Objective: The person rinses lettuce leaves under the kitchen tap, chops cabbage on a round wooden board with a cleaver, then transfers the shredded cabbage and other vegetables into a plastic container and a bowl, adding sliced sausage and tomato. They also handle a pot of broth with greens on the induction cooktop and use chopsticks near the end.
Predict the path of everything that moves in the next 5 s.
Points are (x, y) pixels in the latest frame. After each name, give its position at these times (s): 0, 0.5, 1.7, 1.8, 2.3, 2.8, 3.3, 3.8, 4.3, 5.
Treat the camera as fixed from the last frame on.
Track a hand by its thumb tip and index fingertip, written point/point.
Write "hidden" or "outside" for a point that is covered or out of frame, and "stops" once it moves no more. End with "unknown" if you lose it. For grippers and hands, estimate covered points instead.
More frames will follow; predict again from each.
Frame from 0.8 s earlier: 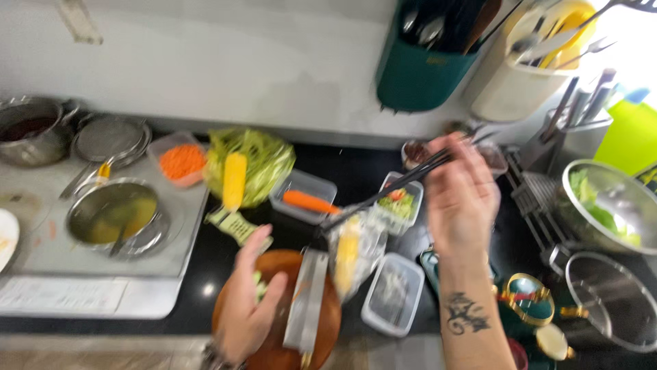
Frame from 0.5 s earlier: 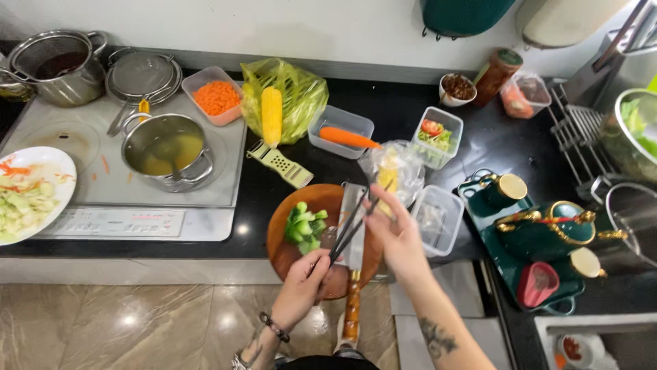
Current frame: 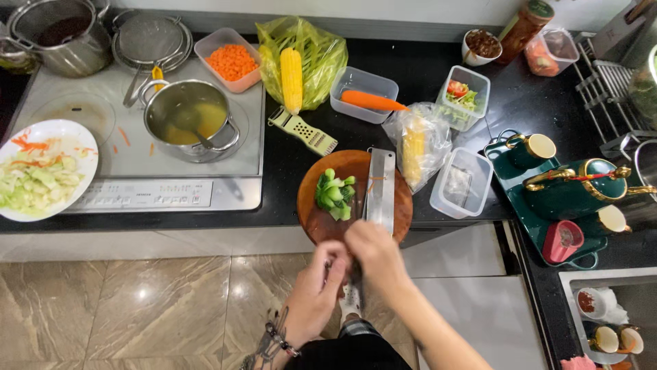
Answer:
pair of black chopsticks: (333, 265) (375, 202) (428, 177) (428, 182) (430, 221) (410, 241) (424, 254) (442, 240) (421, 286) (421, 266)
cleaver with wooden handle: (380, 211) (380, 211) (380, 211) (380, 211) (380, 211) (380, 211) (380, 211) (380, 211) (380, 211) (351, 209)
bunch of green bok choy: (335, 194) (335, 194) (351, 173) (352, 180) (358, 191) (347, 198) (337, 201) stops
left hand: (341, 266)/(342, 261) (308, 233)/(305, 226) (286, 241)/(282, 235) (282, 243)/(278, 237) (259, 246)/(259, 243) (224, 260)/(228, 253) (298, 238)/(293, 225) (348, 218)/(324, 199) (330, 213)/(321, 188) (334, 215)/(319, 201)
right hand: (348, 252)/(353, 241) (368, 185)/(361, 194) (436, 158)/(426, 173) (434, 164)/(425, 179) (439, 204)/(427, 212) (423, 225)/(406, 231) (432, 233)/(412, 239) (458, 223)/(439, 236) (377, 267)/(399, 266) (388, 260)/(390, 237)

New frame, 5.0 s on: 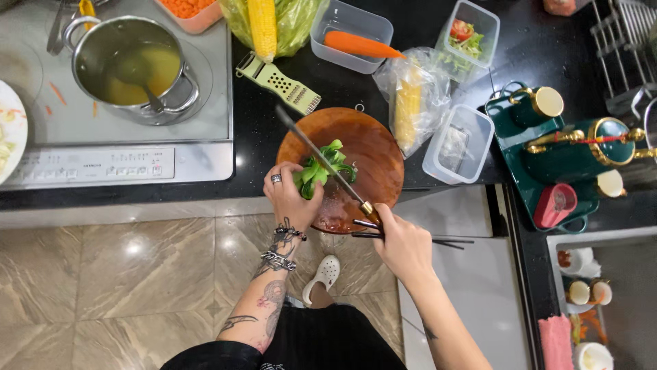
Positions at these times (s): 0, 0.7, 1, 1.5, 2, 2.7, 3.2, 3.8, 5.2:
pair of black chopsticks: (411, 236) (421, 236) (402, 227) (403, 236) (413, 250) (380, 258) (390, 268) (428, 244) (374, 172)
cleaver with wooden handle: (337, 177) (338, 182) (330, 178) (330, 180) (358, 178) (336, 181) (341, 183) (387, 170) (351, 180)
bunch of green bok choy: (322, 170) (326, 168) (324, 165) (325, 167) (324, 168) (338, 161) (334, 156) (328, 156) (328, 156)
left hand: (318, 183)/(300, 167) (328, 182)/(314, 174) (326, 183)/(305, 168) (324, 185)/(291, 161) (316, 181)/(298, 157) (329, 175)/(313, 140) (325, 173)/(304, 134) (289, 183)/(281, 171) (246, 208)/(247, 202)
right hand: (376, 231)/(379, 207) (384, 234)/(384, 212) (362, 224)/(369, 202) (362, 231)/(370, 204) (383, 241)/(391, 220) (354, 231)/(361, 226) (352, 245)/(368, 232) (395, 220)/(406, 212) (379, 156)/(367, 159)

